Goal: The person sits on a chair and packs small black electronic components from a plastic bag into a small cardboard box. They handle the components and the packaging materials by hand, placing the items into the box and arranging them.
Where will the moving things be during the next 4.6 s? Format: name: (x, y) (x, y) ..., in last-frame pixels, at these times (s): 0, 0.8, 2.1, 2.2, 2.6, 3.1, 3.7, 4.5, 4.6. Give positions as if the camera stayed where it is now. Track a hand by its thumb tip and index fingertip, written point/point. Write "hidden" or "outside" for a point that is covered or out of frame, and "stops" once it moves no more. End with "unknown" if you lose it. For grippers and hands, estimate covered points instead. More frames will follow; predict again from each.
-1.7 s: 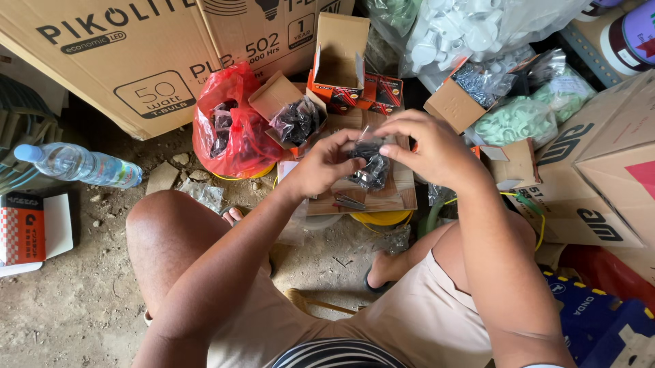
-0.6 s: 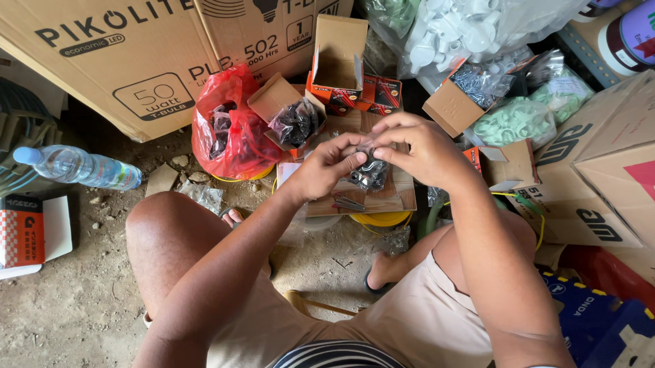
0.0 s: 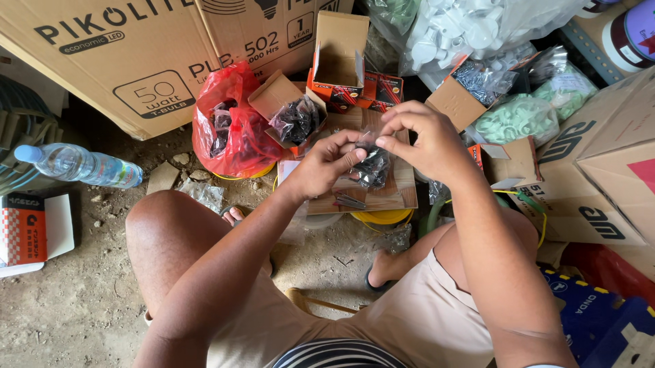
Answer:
left hand: (364, 154)/(372, 143) (355, 137)/(351, 138) (351, 132)/(357, 130) (358, 134)/(357, 120) (355, 135)/(356, 134) (362, 141)/(363, 137) (356, 137)/(364, 135) (364, 147)/(369, 133) (364, 148)/(369, 134)
right hand: (382, 138)/(382, 138) (375, 133)/(372, 129) (386, 134)/(374, 137) (389, 133)/(377, 138) (398, 135)/(383, 137) (381, 139)/(377, 136) (392, 140)/(383, 142) (384, 150)/(381, 149) (382, 154)/(378, 152)

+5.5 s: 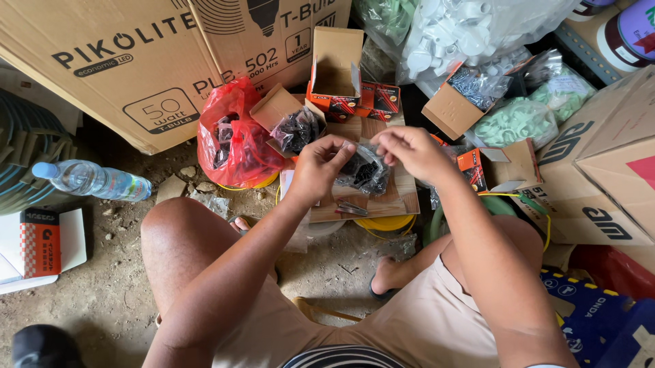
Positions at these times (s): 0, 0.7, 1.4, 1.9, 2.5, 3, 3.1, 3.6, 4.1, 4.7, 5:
small clear packet of black screws: (357, 163) (350, 160) (355, 163) (361, 164) (358, 165) (359, 165) (359, 165) (358, 165) (361, 166) (366, 173) (365, 173)
small metal and pink stapler: (352, 210) (342, 208) (383, 159) (375, 163) (375, 161) (377, 161) (378, 161) (377, 160) (395, 158) (386, 167) (383, 164)
left hand: (354, 148)/(355, 149) (345, 144)/(347, 143) (350, 143)/(352, 140) (359, 150)/(361, 148) (355, 145)/(356, 145) (358, 148)/(360, 148) (357, 148)/(359, 147) (359, 148)/(360, 146) (356, 149)/(362, 149) (367, 160)/(373, 157) (367, 159)/(376, 153)
right hand: (380, 138)/(373, 146) (348, 214)/(345, 199) (372, 165)/(375, 144) (365, 171)/(370, 150) (365, 164)/(371, 149) (367, 169)/(371, 152) (368, 168)/(372, 151) (368, 167)/(371, 151) (385, 165)/(383, 151) (377, 172)/(379, 159) (374, 172)/(377, 158)

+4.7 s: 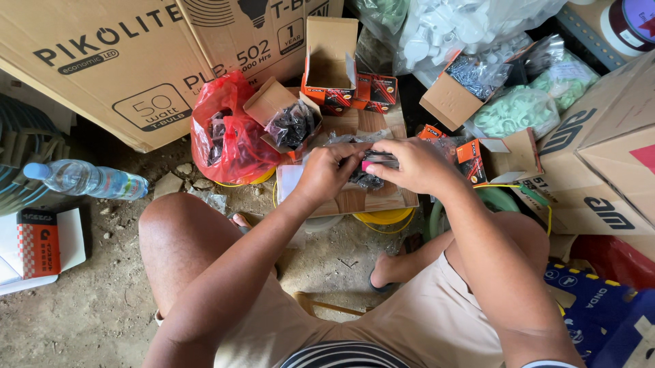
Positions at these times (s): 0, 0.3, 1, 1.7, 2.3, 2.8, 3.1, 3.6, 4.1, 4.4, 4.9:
small clear packet of black screws: (361, 167) (360, 167) (359, 157) (461, 341) (464, 333) (314, 100) (301, 87) (299, 65) (311, 72) (327, 93) (325, 97)
small metal and pink stapler: (380, 160) (377, 158) (385, 145) (409, 120) (361, 178) (341, 200) (348, 199) stops
open orange CML drywall screw box: (330, 72) (330, 72) (330, 72) (330, 72) (330, 72) (330, 72) (330, 72) (333, 74) (385, 71) (377, 61) (405, 70)
left hand: (362, 153)/(368, 150) (362, 152)/(371, 146) (363, 168)/(372, 156) (422, 366)/(468, 349) (461, 356)/(486, 318) (321, 103)/(322, 97) (307, 86)/(308, 84) (306, 66)/(307, 63) (315, 80)/(316, 73) (329, 79)/(329, 84) (329, 74)/(330, 87)
right hand: (372, 166)/(374, 152) (369, 165)/(372, 151) (380, 143)/(374, 138) (407, 123)/(403, 121) (354, 189)/(361, 180) (340, 202)/(340, 195) (323, 161)/(342, 159) (356, 84)/(369, 76) (402, 88)/(400, 97) (401, 76)/(409, 84) (424, 84)/(419, 89)

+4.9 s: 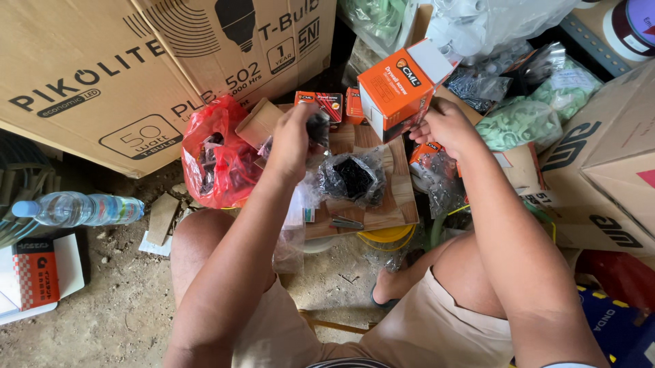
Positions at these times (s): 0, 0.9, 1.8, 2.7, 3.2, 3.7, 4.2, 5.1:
small clear packet of black screws: (316, 128) (327, 138) (320, 137) (299, 152) (322, 133) hidden hidden hidden
open orange CML drywall screw box: (399, 92) (387, 120) (383, 117) (404, 73) (369, 90) (354, 103) (354, 90) (344, 102)
left hand: (319, 106)/(321, 116) (331, 121)/(333, 129) (325, 118)/(327, 127) (297, 102)/(307, 123) (359, 127)/(329, 125) (334, 120)/(317, 122) (304, 108)/(284, 103) (307, 113)/(304, 117)
right hand: (420, 106)/(415, 108) (413, 113)/(404, 99) (415, 114)/(408, 105) (439, 92)/(446, 98) (409, 106)/(415, 111) (399, 117)/(407, 125) (410, 100)/(402, 101) (399, 112)/(392, 111)

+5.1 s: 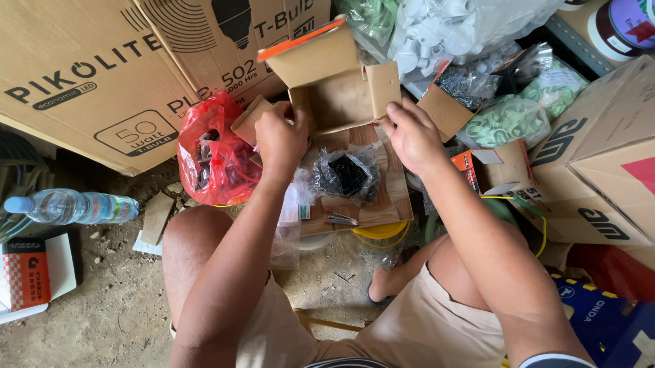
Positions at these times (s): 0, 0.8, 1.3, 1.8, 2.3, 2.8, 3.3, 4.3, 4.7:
small clear packet of black screws: hidden hidden hidden (309, 147) (314, 148) hidden hidden (338, 170) (363, 166)
open orange CML drywall screw box: (337, 97) (337, 109) (364, 100) (374, 91) (373, 93) (372, 99) (363, 133) (370, 127) (370, 127)
left hand: (301, 109)/(299, 114) (304, 118)/(302, 122) (325, 106)/(317, 110) (301, 113)/(315, 121) (303, 116)/(318, 122) (338, 136)/(334, 144) (373, 183)/(364, 187) (338, 141)/(341, 147) (339, 129)/(341, 133)
right hand: (390, 108)/(384, 107) (356, 150)/(377, 117) (370, 136)/(397, 94) (376, 120)/(410, 80) (386, 124)/(399, 80) (382, 129)/(403, 80) (384, 158)/(392, 128) (368, 134)/(367, 138) (370, 155)/(365, 150)

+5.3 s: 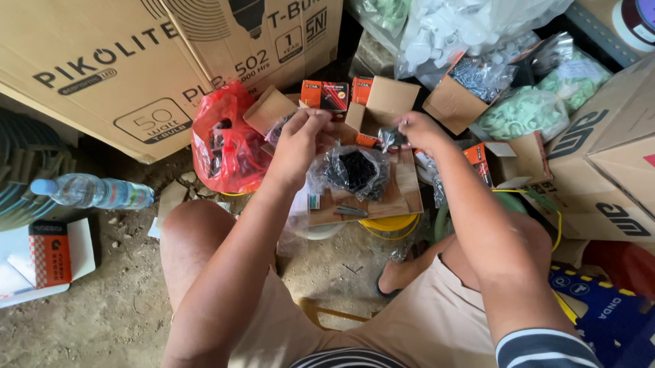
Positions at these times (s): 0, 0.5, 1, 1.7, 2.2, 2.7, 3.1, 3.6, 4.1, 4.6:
small clear packet of black screws: (390, 137) (378, 124) stops
small empty clear plastic bag: hidden hidden hidden hidden hidden (324, 120) (348, 111) (370, 157) (357, 163) (359, 159)
left hand: (326, 115)/(330, 118) (331, 100)/(335, 104) (317, 102)/(322, 105) (310, 101)/(314, 107) (317, 105)/(321, 105) (316, 104)/(314, 103) (343, 112)/(348, 113) (367, 134)/(372, 133) (371, 129)/(368, 133) (367, 130)/(365, 132)
right hand: (400, 126)/(395, 121) (399, 127)/(403, 120) (324, 216)/(323, 214) (309, 184)/(301, 164) (313, 175)/(310, 170) (336, 136)/(331, 126) (361, 158)/(356, 129) (382, 146)/(378, 140) (362, 154)/(359, 158) (361, 154)/(358, 156)

